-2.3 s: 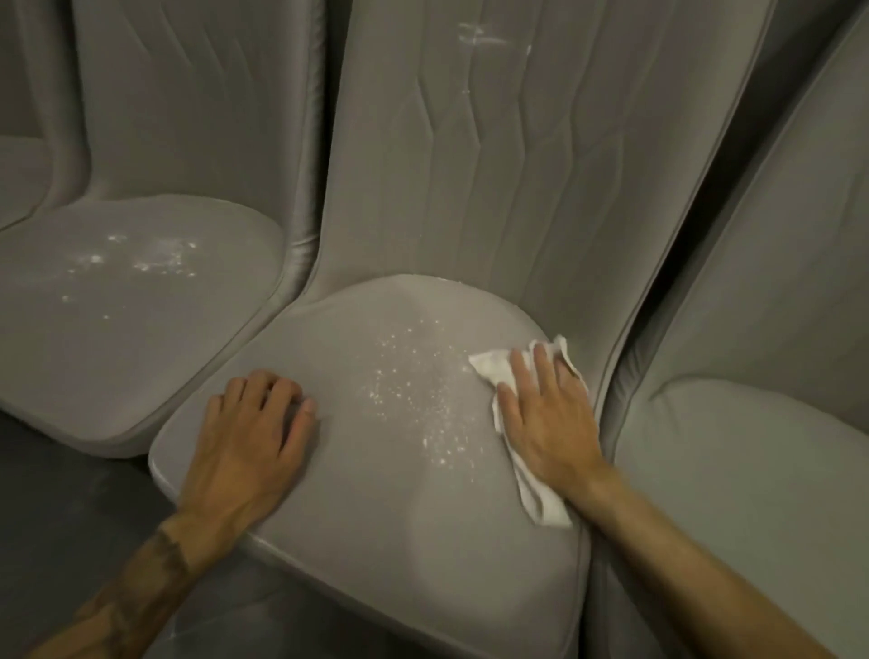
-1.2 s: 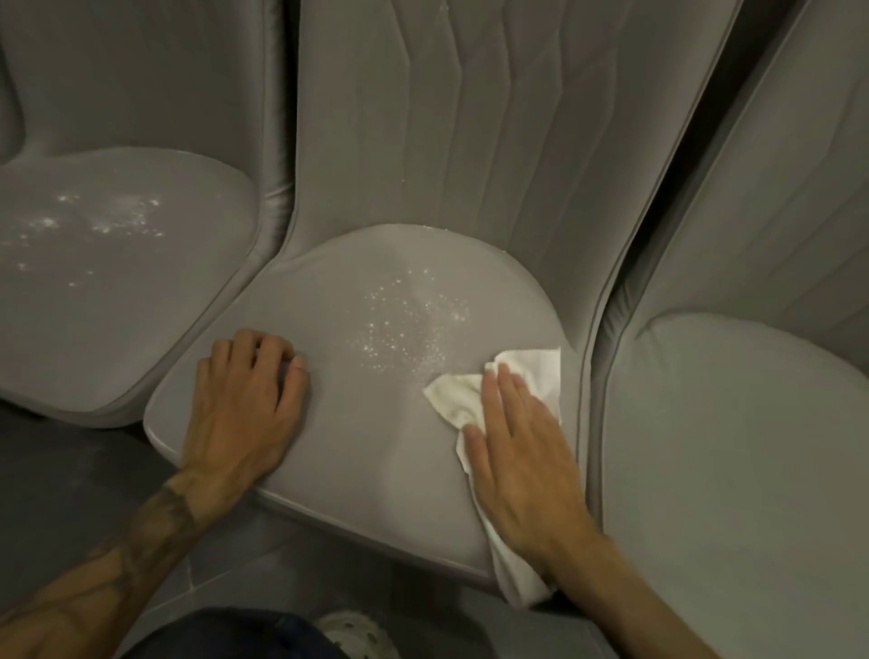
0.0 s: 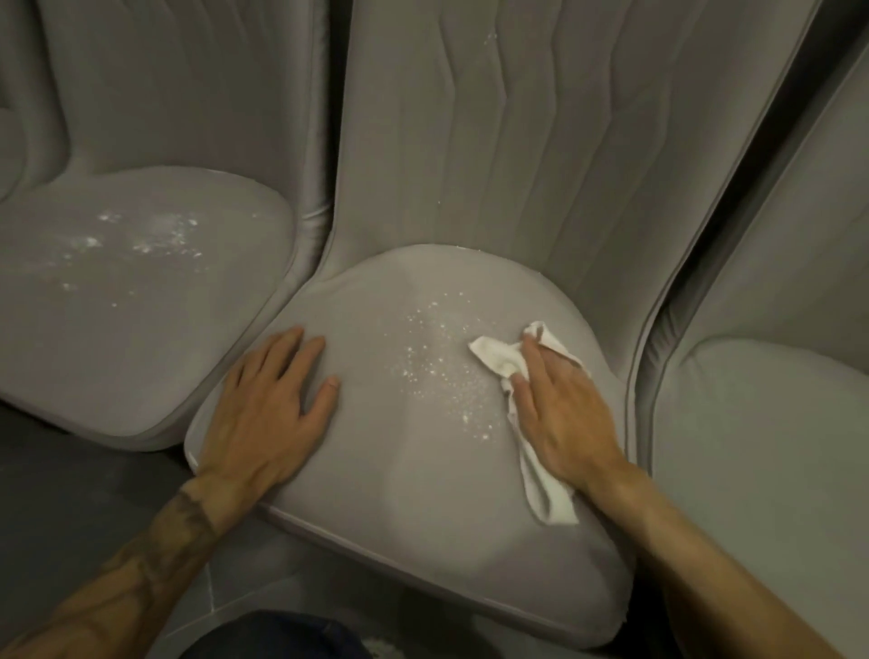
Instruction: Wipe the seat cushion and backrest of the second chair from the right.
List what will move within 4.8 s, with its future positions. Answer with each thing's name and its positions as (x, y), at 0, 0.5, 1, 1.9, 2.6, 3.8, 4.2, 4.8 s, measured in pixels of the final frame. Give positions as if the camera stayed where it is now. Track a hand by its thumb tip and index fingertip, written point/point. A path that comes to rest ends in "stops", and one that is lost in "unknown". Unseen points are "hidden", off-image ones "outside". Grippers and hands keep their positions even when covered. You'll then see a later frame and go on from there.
white cleaning cloth: (516, 387) (530, 337) (499, 325) (478, 387) (383, 450) (463, 328) (466, 314) (474, 298)
right hand: (518, 380)/(531, 345) (537, 318)/(554, 291) (498, 309)/(514, 282) (481, 380)/(492, 332) (384, 458)/(395, 397) (465, 315)/(482, 286) (470, 295)/(486, 273) (480, 271)/(489, 262)

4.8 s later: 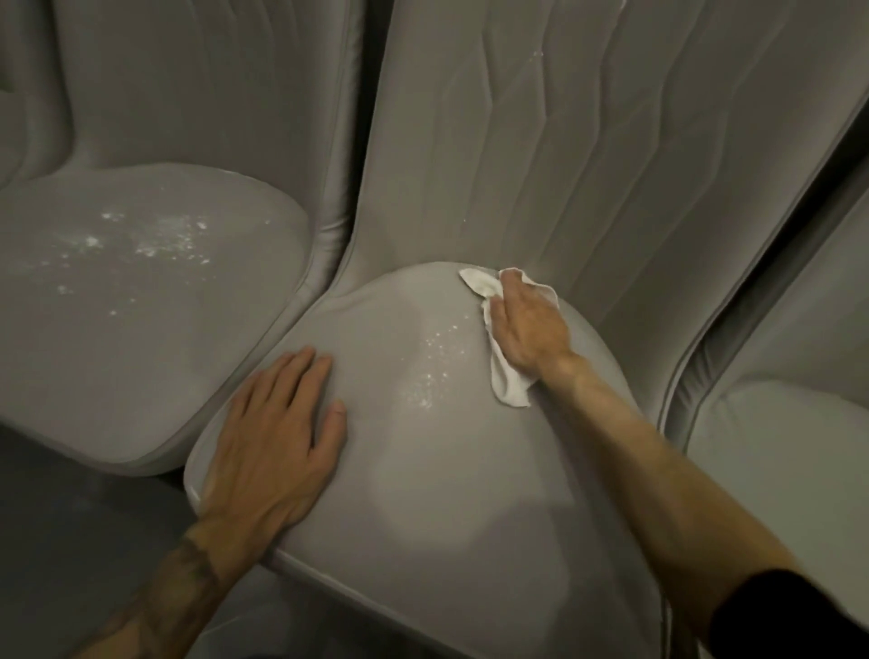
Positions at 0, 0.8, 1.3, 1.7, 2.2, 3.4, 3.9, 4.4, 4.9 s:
white cleaning cloth: (496, 323) (472, 332) (368, 383) (327, 386) (521, 339) (395, 304) (375, 320) (565, 245) (618, 141)
left hand: (338, 406)/(321, 362) (331, 403)/(315, 360) (280, 371)/(284, 342) (276, 360)/(286, 338) (341, 353)/(334, 325) (323, 363)/(326, 327) (325, 362)/(326, 324) (396, 229)/(393, 190) (442, 94)/(436, 10)
right hand: (505, 295)/(513, 286) (479, 310)/(494, 280) (371, 373)/(390, 331) (286, 402)/(303, 358) (526, 329)/(551, 304) (382, 289)/(416, 265) (369, 304)/(382, 274) (591, 226)/(594, 199) (626, 143)/(672, 84)

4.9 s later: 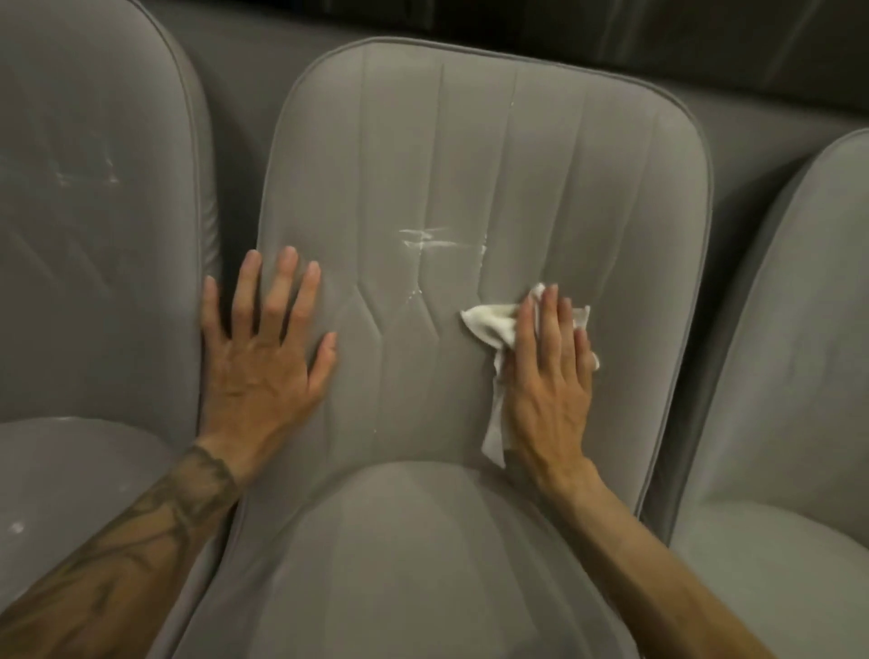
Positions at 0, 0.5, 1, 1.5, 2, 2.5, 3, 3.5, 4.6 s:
white cleaning cloth: (508, 347) (538, 326) (549, 308) (534, 311) (502, 382) (475, 402) (492, 291) (488, 288) (468, 262)
right hand: (515, 346)/(540, 299) (548, 334)/(567, 276) (553, 318)/(581, 261) (530, 333)/(559, 279) (486, 401)/(514, 351) (467, 410)/(492, 365) (486, 296)/(506, 246) (485, 292)/(501, 240) (481, 249)/(501, 199)

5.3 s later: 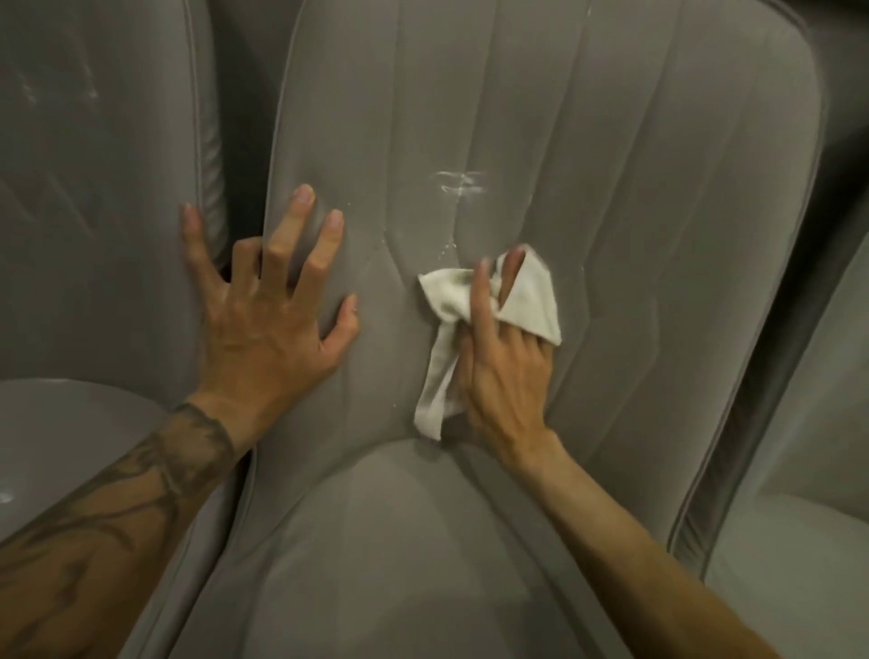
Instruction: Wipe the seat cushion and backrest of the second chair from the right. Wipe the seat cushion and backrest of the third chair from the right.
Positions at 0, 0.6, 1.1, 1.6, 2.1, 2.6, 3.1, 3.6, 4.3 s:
white cleaning cloth: (470, 310) (481, 267) (453, 232) (463, 160) (468, 106) (428, 66) (348, 99) (383, 196) (338, 363)
left hand: (341, 292)/(316, 215) (341, 293)/(318, 216) (343, 291)/(323, 213) (336, 286)/(321, 213) (335, 284)/(320, 212) (335, 285)/(298, 198) (316, 285)/(283, 197) (284, 428)/(268, 355) (244, 467)/(258, 384)
right hand: (474, 316)/(489, 263) (481, 260)/(506, 202) (450, 233)/(445, 171) (467, 152)/(461, 76) (477, 96)/(479, 7) (455, 8)/outside (348, 96)/(357, 6) (391, 188)/(394, 109) (350, 357)/(349, 296)

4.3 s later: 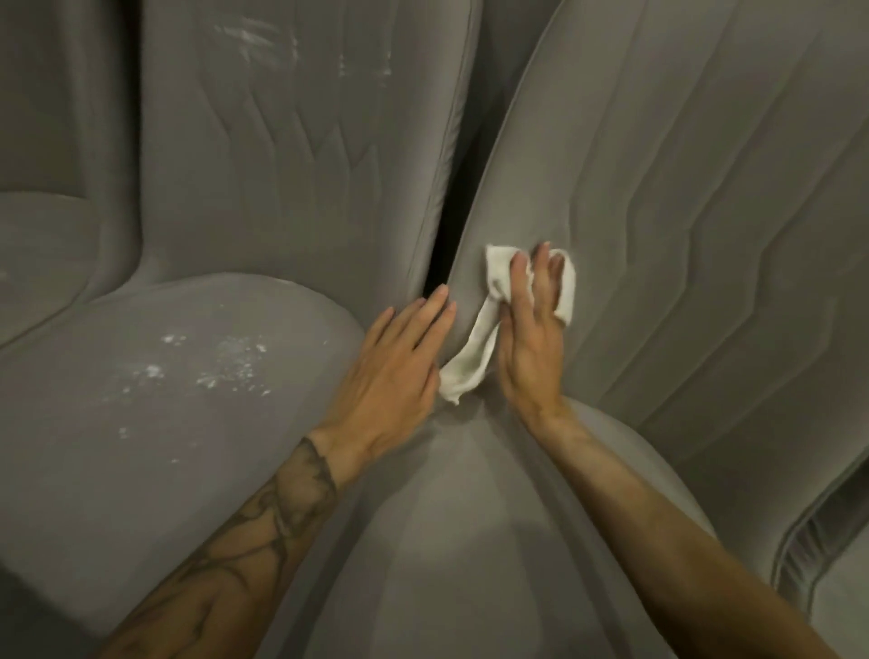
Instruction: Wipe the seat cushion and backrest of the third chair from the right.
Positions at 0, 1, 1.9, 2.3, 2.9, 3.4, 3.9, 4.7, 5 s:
white cleaning cloth: (505, 302) (301, 355) (291, 345) (292, 355) (272, 365) (236, 383) (280, 358) (293, 368) (232, 437)
left hand: (425, 362)/(447, 304) (37, 433)/(34, 410) (44, 377)/(39, 346) (49, 371)/(42, 347) (32, 367)/(32, 350) (27, 366)/(28, 353) stops
right hand: (513, 300)/(530, 248) (293, 345)/(312, 313) (288, 334)/(313, 304) (297, 337)/(328, 324) (268, 355)/(295, 328) (230, 367)/(259, 334) (275, 344)/(300, 315) (296, 356)/(314, 326) (238, 420)/(261, 374)

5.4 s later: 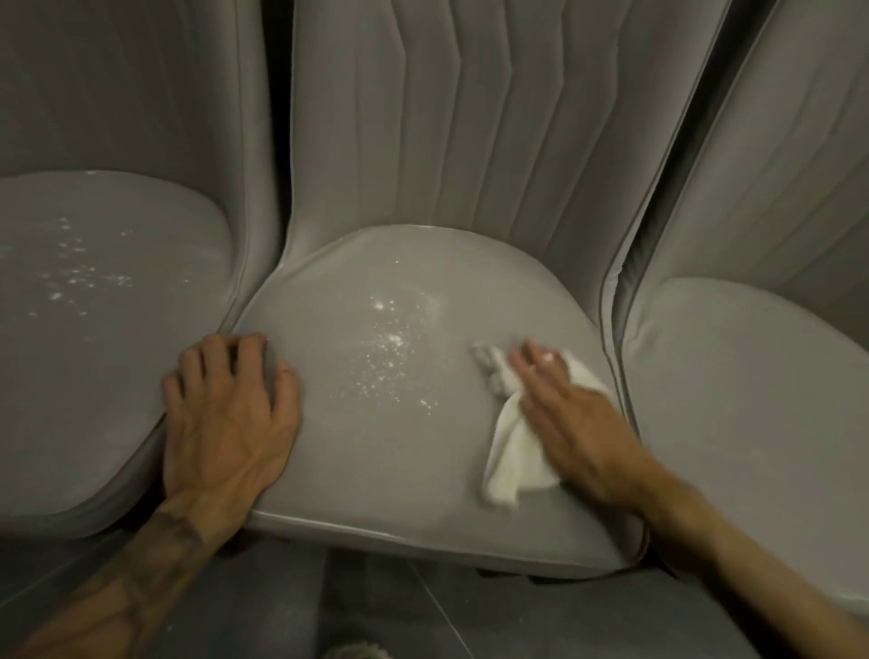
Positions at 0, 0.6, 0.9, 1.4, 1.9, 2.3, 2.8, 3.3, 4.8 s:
white cleaning cloth: (523, 414) (503, 398) (533, 343) (514, 331) (483, 367) (477, 369) (413, 322) (379, 354) (427, 253)
left hand: (273, 367)/(249, 356) (272, 371)/(251, 359) (278, 371)/(259, 347) (276, 370)/(254, 342) (276, 369)/(253, 342) (274, 370)/(253, 342) (272, 368)/(252, 342) (275, 369)/(252, 345) (270, 366)/(249, 338)
right hand: (529, 400)/(520, 347) (510, 388)/(506, 337) (544, 334)/(545, 294) (522, 318)/(526, 282) (490, 346)/(488, 306) (486, 347)/(485, 306) (417, 307)/(412, 272) (381, 336)/(363, 295) (448, 248)/(448, 242)

